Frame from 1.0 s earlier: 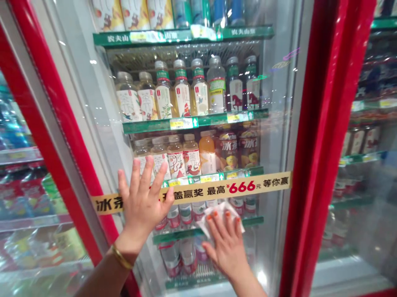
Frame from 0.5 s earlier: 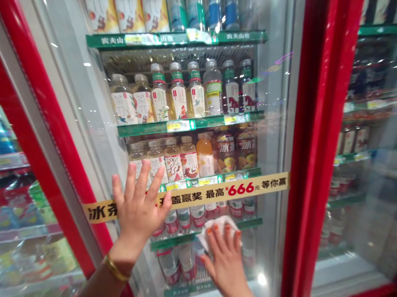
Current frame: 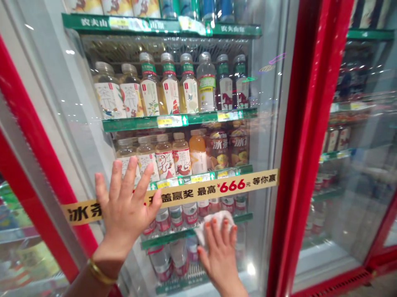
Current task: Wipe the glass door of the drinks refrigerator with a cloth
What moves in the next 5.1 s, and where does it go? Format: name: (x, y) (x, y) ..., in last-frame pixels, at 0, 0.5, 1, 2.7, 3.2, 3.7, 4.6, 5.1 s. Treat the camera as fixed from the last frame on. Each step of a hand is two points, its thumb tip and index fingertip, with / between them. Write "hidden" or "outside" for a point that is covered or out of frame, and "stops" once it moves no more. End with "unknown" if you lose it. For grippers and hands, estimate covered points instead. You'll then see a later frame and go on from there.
white wiping cloth: (215, 229) (206, 233) (249, 259) hidden hidden (275, 172) (215, 181) (241, 165)
right hand: (201, 245)/(207, 224) (193, 251)/(199, 225) (226, 260)/(247, 252) unknown

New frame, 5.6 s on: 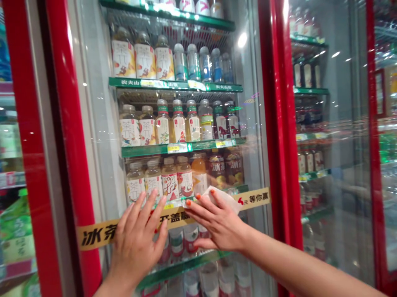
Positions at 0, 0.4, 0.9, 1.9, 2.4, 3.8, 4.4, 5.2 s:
white wiping cloth: (221, 202) (221, 190) (212, 176) (148, 170) (161, 165) (237, 244) (204, 276) (269, 263)
left hand: (166, 220)/(163, 199) (156, 222)/(151, 200) (155, 223)/(143, 201) (152, 227)/(128, 214) (148, 227)/(129, 211) (172, 232)/(173, 211) stops
right hand: (200, 232)/(194, 198) (198, 225)/(195, 188) (194, 208)/(188, 175) (120, 189)/(98, 177) (133, 188)/(115, 167) (217, 247)/(225, 225) (190, 287)/(189, 257) (253, 271)/(270, 257)

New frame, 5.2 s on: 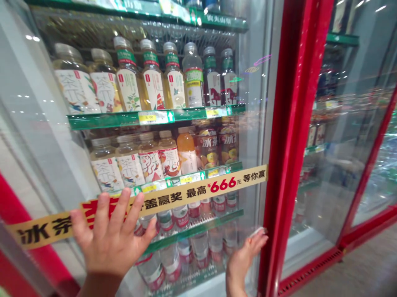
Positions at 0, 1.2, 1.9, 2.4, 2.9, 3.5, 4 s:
white wiping cloth: (256, 236) (211, 197) (236, 117) (253, 93) (246, 93) (152, 26) (244, 66)
left hand: (152, 217)/(142, 200) (155, 218)/(139, 199) (155, 218)/(139, 200) (156, 218)/(139, 199) (141, 234)/(123, 214) (132, 238)/(119, 217) (121, 206)/(89, 187)
right hand: (239, 243)/(258, 232) (186, 223)/(177, 193) (206, 141)/(206, 111) (216, 109)/(218, 76) (209, 112)/(210, 79) (81, 55)/(68, 1) (208, 71)/(215, 38)

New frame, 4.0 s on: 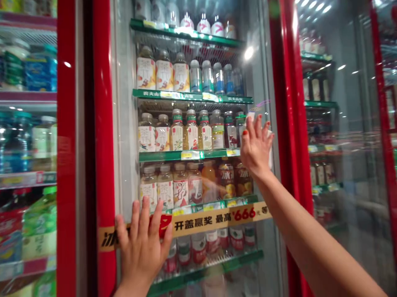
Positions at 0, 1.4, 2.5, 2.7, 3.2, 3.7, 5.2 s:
white wiping cloth: (257, 132) (249, 221) (274, 226) (241, 234) (225, 241) (212, 281) (241, 110)
left hand: (169, 222)/(161, 202) (205, 188)/(210, 166) (209, 181)/(210, 154) (210, 181)/(210, 154) (209, 185)/(208, 154) (208, 182)/(210, 154) (173, 189)/(151, 165)
right hand: (235, 133)/(239, 116) (229, 236)/(227, 212) (250, 234)/(266, 217) (222, 247)/(228, 222) (208, 259)/(215, 229) (201, 293)/(197, 263) (212, 119)/(210, 104)

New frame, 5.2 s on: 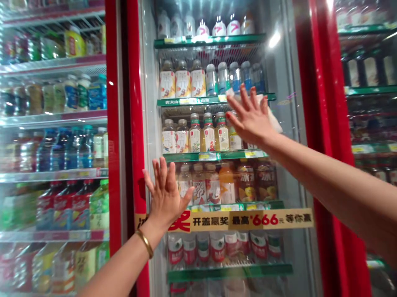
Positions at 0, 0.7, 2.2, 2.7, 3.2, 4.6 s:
white wiping cloth: (257, 112) (189, 171) (267, 233) (292, 197) (277, 227) (293, 198)
left hand: (191, 188)/(172, 167) (173, 209)/(146, 188) unknown
right hand: (226, 123)/(225, 108) (167, 202)/(150, 188) (242, 241)/(244, 216) (266, 208)/(274, 187) (248, 233)/(261, 214) (259, 209)/(266, 188)

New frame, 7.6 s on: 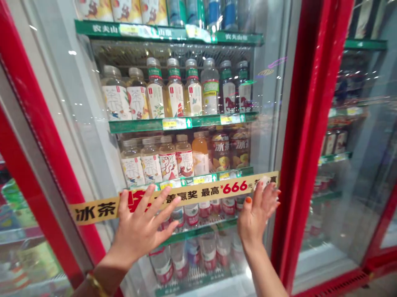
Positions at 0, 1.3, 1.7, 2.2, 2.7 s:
white wiping cloth: (262, 190) (256, 216) (231, 192) (209, 159) (174, 135)
right hand: (238, 206)/(252, 188) (231, 211)/(235, 189) (203, 204)/(206, 174) (183, 176)/(171, 147) (143, 152)/(117, 128)

